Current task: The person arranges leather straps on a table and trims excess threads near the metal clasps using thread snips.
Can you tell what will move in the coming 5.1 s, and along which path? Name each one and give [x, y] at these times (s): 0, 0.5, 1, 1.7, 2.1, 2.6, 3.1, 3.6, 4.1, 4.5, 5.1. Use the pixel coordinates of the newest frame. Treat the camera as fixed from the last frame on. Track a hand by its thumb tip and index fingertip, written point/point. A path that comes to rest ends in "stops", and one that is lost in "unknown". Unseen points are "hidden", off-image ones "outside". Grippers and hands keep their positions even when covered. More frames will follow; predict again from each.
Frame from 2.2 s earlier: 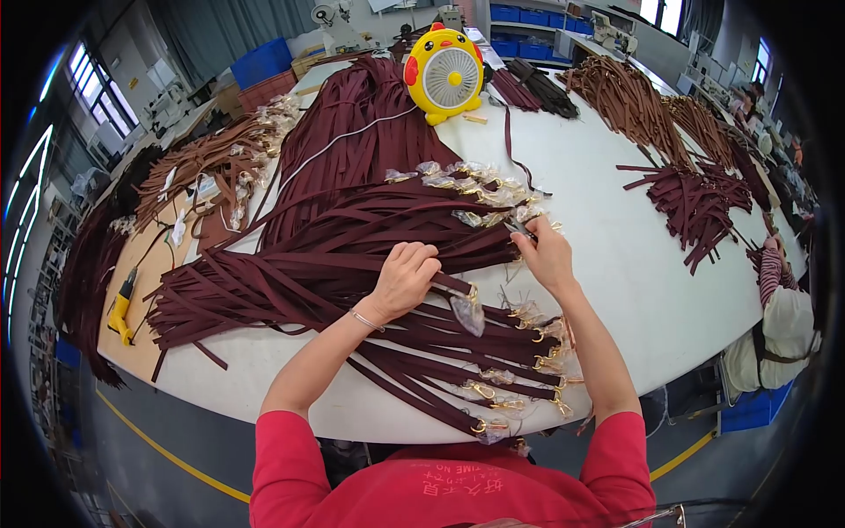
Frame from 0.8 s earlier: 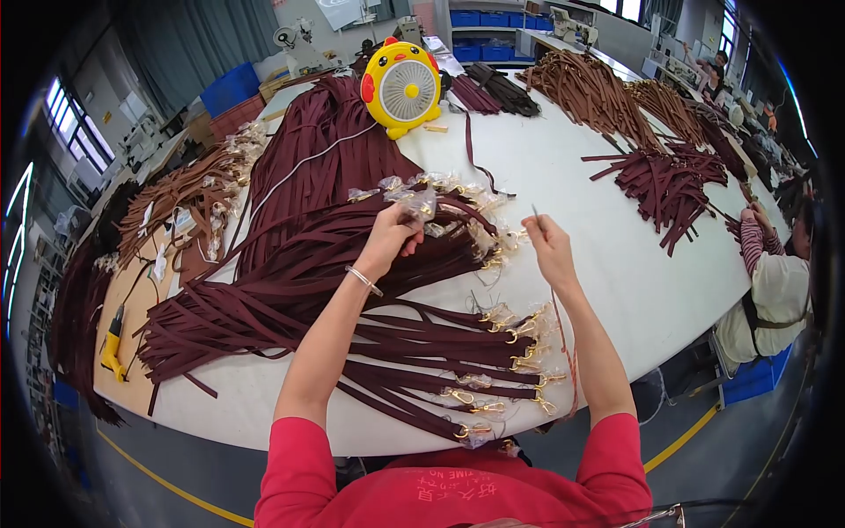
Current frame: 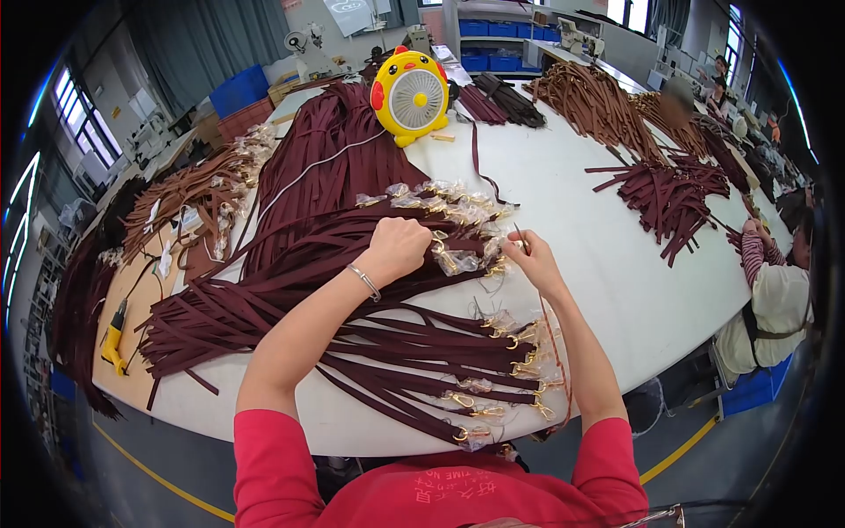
thread snips with orange cord: [523, 240] [476, 254] [475, 266] [475, 282] [458, 292] [486, 285] [484, 220] [485, 213] [532, 205] [528, 250] [490, 310]
bundle of burgundy straps with gold clasps: [330, 277] [364, 278] [363, 281] [357, 284] [341, 293] [339, 287] [338, 275] [328, 287] [322, 304] [300, 310] [303, 308]
left hand: [419, 253]/[414, 240] [447, 275]/[449, 286] [422, 254]/[436, 260] [433, 286]/[433, 290] [433, 246]/[445, 269] [443, 237]/[441, 231] [440, 215]/[441, 204] [436, 211]/[436, 195] [457, 286]/[471, 242] [492, 292]/[495, 259] [480, 290]/[477, 271]
right hand: [501, 248]/[507, 238] [462, 274]/[459, 253] [467, 279]/[468, 254] [454, 271]/[460, 283] [430, 293]/[445, 277] [472, 290]/[486, 274] [474, 228]/[490, 223] [480, 215]/[494, 214] [527, 190]/[506, 192] [514, 256]/[512, 254] [498, 325]/[480, 298]

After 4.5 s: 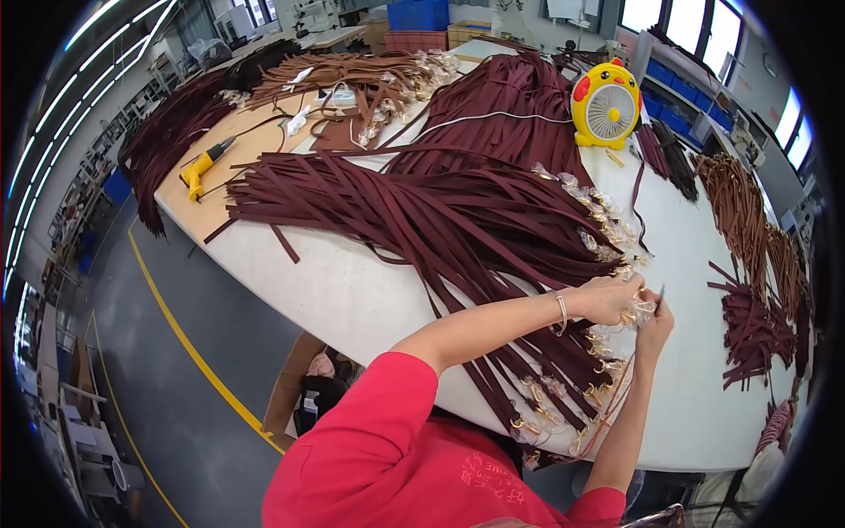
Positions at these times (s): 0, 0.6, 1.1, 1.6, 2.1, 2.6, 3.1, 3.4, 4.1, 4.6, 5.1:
thread snips with orange cord: [660, 298] [603, 329] [535, 294] [536, 300] [538, 300] [545, 302] [401, 371] [452, 418] [567, 367] [619, 332] [623, 203]
bundle of burgundy straps with gold clasps: [442, 231] [444, 231] [433, 227] [423, 223] [411, 226] [417, 234] [432, 238] [443, 245] [442, 230] [433, 229] [433, 229]
single burgundy strap with gold clasp: hidden hidden [385, 317] [385, 317] [385, 317] [385, 317] [385, 317] [401, 339] hidden hidden hidden
left hand: [618, 314]/[635, 289] [611, 306]/[607, 290] [492, 267]/[469, 258] [384, 207]/[364, 213] [317, 226]/[314, 227] [301, 228]/[286, 219] [397, 293]/[401, 261] [400, 294]/[401, 260] [458, 314]/[474, 279] [497, 176]/[497, 169] [522, 148]/[522, 146]
right hand: [649, 296]/[645, 294] [600, 345]/[603, 314] [538, 306]/[545, 287] [535, 303]/[536, 290] [539, 302]/[541, 295] [540, 300]/[541, 286] [406, 373]/[415, 361] [453, 416]/[447, 383] [575, 373]/[575, 348] [617, 329]/[622, 303] [621, 203]/[629, 204]

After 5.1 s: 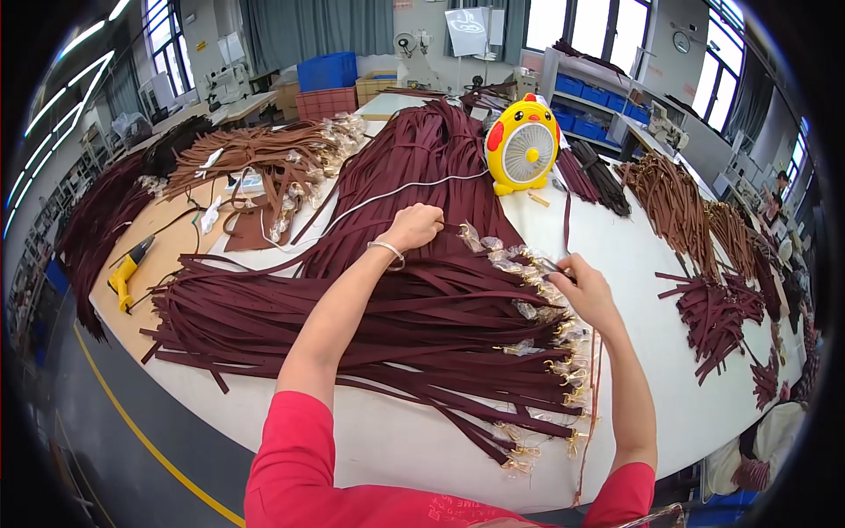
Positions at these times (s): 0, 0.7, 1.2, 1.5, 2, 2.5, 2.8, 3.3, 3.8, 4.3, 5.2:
thread snips with orange cord: [558, 271] [457, 243] [587, 294] [714, 385] [547, 486] [569, 437] [601, 453] [559, 445] [568, 437] [559, 447] [538, 457]
bundle of burgundy straps with gold clasps: [376, 323] [376, 323] [376, 323] [376, 323] [386, 321] [390, 310] [404, 302] stops
single burgundy strap with gold clasp: [330, 240] [326, 257] [305, 305] [364, 312] [370, 423] [376, 408] [378, 430] [389, 428] [396, 433] stops
left hand: [439, 227]/[439, 224] [453, 204]/[449, 204] [460, 309]/[470, 296] [237, 271]/[246, 255] [312, 389]/[316, 350] [447, 413]/[462, 387] [474, 454]/[482, 448] [502, 457]/[512, 451] [525, 457]/[538, 447] [527, 441]/[523, 444] [532, 441]/[525, 439]
right hand: [557, 273]/[565, 268] [456, 245]/[471, 245] [581, 286]/[561, 284] [704, 374]/[696, 357] [552, 460]/[536, 455] [560, 423]/[542, 420] [575, 467]/[578, 441] [545, 451]/[549, 446] [556, 443]/[556, 447] [556, 455]/[564, 446] [538, 465]/[551, 462]

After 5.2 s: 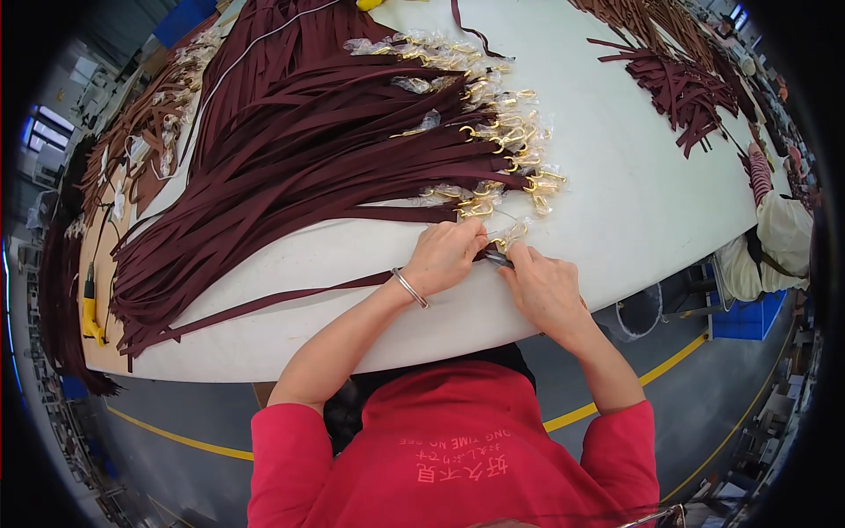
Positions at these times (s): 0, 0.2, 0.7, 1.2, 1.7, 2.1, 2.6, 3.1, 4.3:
thread snips with orange cord: [500, 259] [500, 259] [502, 259] [517, 235] [517, 231] [517, 230] [515, 231] [515, 248] [499, 257]
left hand: [483, 238]/[476, 239] [484, 239]/[476, 240] [484, 235]/[475, 242] [473, 243]/[470, 238] [487, 261]/[493, 242] [468, 259]/[467, 254] [474, 262]/[468, 250] [468, 244]/[465, 242] [472, 243]/[468, 245]
right hand: [504, 270]/[520, 262] [506, 271]/[519, 262] [506, 269]/[518, 257] [507, 245]/[512, 228] [509, 240]/[517, 232] [510, 238]/[518, 230] [509, 239]/[516, 231] [512, 259]/[527, 246] [503, 266]/[514, 253]

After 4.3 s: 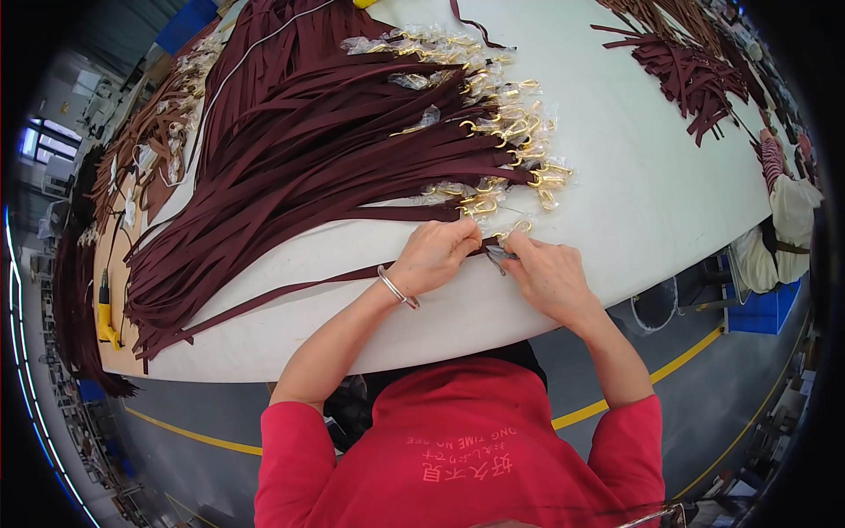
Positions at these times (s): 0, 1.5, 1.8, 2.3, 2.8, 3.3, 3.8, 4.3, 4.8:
thread snips with orange cord: [503, 255] [496, 254] [501, 255] [533, 241] [524, 254] [518, 231] [527, 208] [524, 220] [511, 213]
single burgundy strap with gold clasp: [317, 282] [277, 291] [262, 298] [251, 300] [273, 289] [283, 283] [300, 281] [307, 274] [306, 282]
left hand: [475, 241]/[471, 243] [477, 246]/[473, 245] [474, 251]/[469, 250] [159, 526]/outside unknown
right hand: [508, 264]/[519, 251] [502, 264]/[510, 251] [505, 264]/[509, 250] [528, 242]/[521, 227] [535, 259]/[504, 232] [522, 242]/[507, 224] [502, 231]/[505, 229] [508, 234]/[507, 237] [504, 240]/[507, 221]

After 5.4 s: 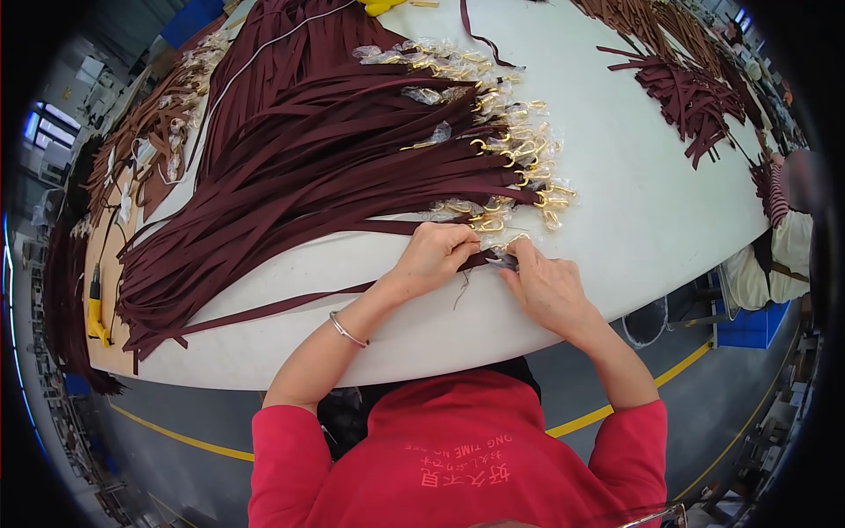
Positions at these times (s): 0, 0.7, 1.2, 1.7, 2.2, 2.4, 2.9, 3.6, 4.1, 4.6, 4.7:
left hand: [473, 247]/[474, 243] [479, 249]/[476, 246] [474, 245]/[475, 243] [468, 246]/[467, 242] [469, 266]/[471, 248] [466, 265]/[470, 255] [462, 254]/[465, 249] [466, 262]/[471, 256] stops
right hand: [502, 273]/[520, 251] [507, 267]/[513, 259] [499, 271]/[516, 263] stops

